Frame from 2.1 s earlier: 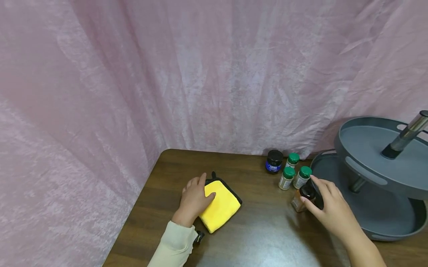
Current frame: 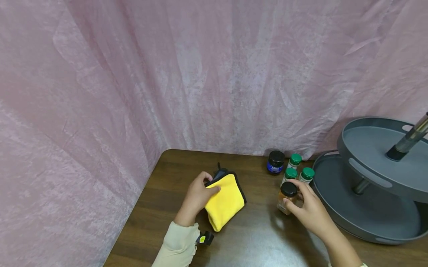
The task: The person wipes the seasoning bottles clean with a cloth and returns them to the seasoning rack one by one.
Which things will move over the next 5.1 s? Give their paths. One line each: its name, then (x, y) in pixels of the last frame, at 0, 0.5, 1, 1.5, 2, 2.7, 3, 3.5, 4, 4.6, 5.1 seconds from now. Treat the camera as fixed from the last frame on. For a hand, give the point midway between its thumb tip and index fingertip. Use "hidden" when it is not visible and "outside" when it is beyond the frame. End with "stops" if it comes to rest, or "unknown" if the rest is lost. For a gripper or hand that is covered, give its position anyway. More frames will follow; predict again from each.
yellow cloth with black trim: (225, 200) (241, 193) (248, 190) (249, 189) (248, 190) (254, 185) (257, 187) (252, 188) (255, 185) (252, 187) (251, 190)
orange seasoning bottle with black cap: (287, 197) (262, 197) (259, 198) (260, 196) (261, 196) (267, 199) (268, 201) (264, 200) (268, 196) (263, 202) (269, 195)
left hand: (214, 184) (233, 179) (245, 182) (253, 189) (254, 192) (257, 186) (257, 189) (253, 184) stops
right hand: (283, 190) (259, 193) (254, 194) (255, 194) (255, 193) (258, 196) (256, 198) (254, 198) (258, 193) (252, 201) (259, 193)

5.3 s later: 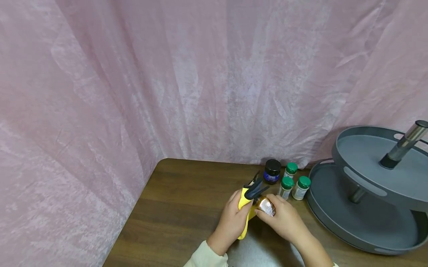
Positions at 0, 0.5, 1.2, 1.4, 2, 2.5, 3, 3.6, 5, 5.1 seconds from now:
yellow cloth with black trim: (248, 200) (247, 198) (250, 195) (253, 197) (242, 194) (245, 194) (253, 198) (245, 196) (239, 191) (241, 192)
orange seasoning bottle with black cap: (265, 206) (262, 209) (265, 206) (262, 211) (258, 204) (259, 208) (269, 197) (258, 201) (252, 202) (254, 200)
left hand: (251, 194) (249, 192) (253, 193) (255, 196) (243, 189) (250, 194) (258, 199) (250, 195) (244, 189) (245, 190)
right hand: (255, 206) (250, 207) (255, 203) (251, 208) (250, 203) (255, 196) (268, 187) (257, 192) stops

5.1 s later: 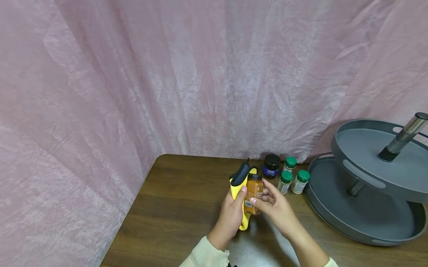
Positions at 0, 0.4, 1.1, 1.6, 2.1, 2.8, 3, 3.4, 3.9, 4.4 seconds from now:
yellow cloth with black trim: (240, 187) (245, 192) (232, 183) (248, 185) (244, 186) (242, 186) (248, 189) (243, 189) (235, 181) (235, 179)
orange seasoning bottle with black cap: (253, 194) (261, 188) (246, 199) (263, 187) (255, 194) (253, 192) (261, 184) (253, 192) (244, 197) (246, 197)
left hand: (244, 185) (249, 188) (234, 182) (250, 183) (244, 180) (243, 179) (248, 183) (242, 180) (230, 176) (235, 176)
right hand: (254, 187) (257, 184) (245, 193) (261, 182) (252, 190) (252, 188) (261, 182) (253, 189) (246, 193) (244, 193)

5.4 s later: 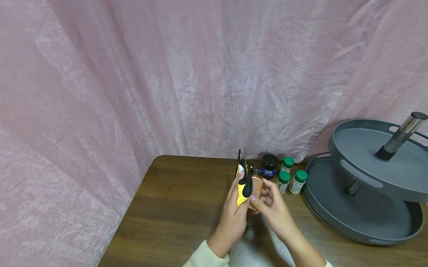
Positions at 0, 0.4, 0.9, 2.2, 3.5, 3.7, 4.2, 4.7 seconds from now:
yellow cloth with black trim: (245, 184) (238, 178) (251, 184) (245, 190) (242, 182) (250, 185) (237, 180) (239, 181)
orange seasoning bottle with black cap: (256, 191) (247, 198) (266, 184) (260, 182) (251, 194) (264, 185) (246, 197) (248, 195)
left hand: (245, 182) (237, 177) (254, 188) (246, 182) (243, 181) (251, 185) (236, 176) (237, 179)
right hand: (253, 187) (243, 195) (259, 183) (260, 182) (249, 190) (258, 184) (243, 195) (245, 193)

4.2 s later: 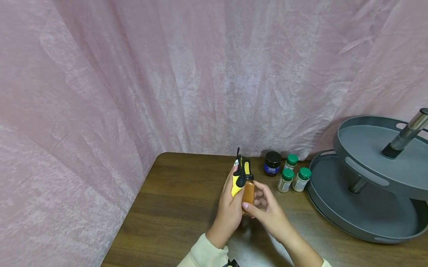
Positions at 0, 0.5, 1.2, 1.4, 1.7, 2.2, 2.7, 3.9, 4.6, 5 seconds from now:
yellow cloth with black trim: (239, 177) (241, 179) (242, 179) (237, 175) (242, 178) (250, 183) (238, 178) (243, 177) (246, 180) (239, 175)
orange seasoning bottle with black cap: (249, 194) (251, 193) (251, 192) (245, 197) (251, 192) (262, 183) (248, 192) (254, 191) (255, 193) (247, 198)
left hand: (239, 174) (240, 176) (240, 176) (236, 173) (240, 175) (249, 181) (234, 175) (245, 177) (245, 177) (238, 173)
right hand: (245, 193) (248, 191) (247, 190) (242, 195) (248, 190) (258, 182) (247, 190) (251, 188) (250, 190) (243, 195)

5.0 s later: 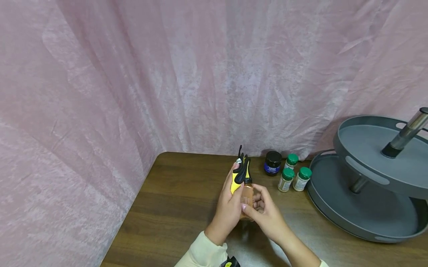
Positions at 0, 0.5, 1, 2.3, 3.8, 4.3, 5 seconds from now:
yellow cloth with black trim: (239, 174) (255, 181) (239, 175) (250, 201) (249, 200) (246, 193) (250, 200)
orange seasoning bottle with black cap: (247, 197) (267, 186) (249, 196) (265, 183) (263, 187) (272, 183) (266, 185)
left hand: (238, 172) (254, 181) (238, 173) (246, 182) (243, 180) (236, 176) (242, 180)
right hand: (243, 194) (261, 182) (246, 192) (262, 181) (256, 184) (264, 180) (259, 182)

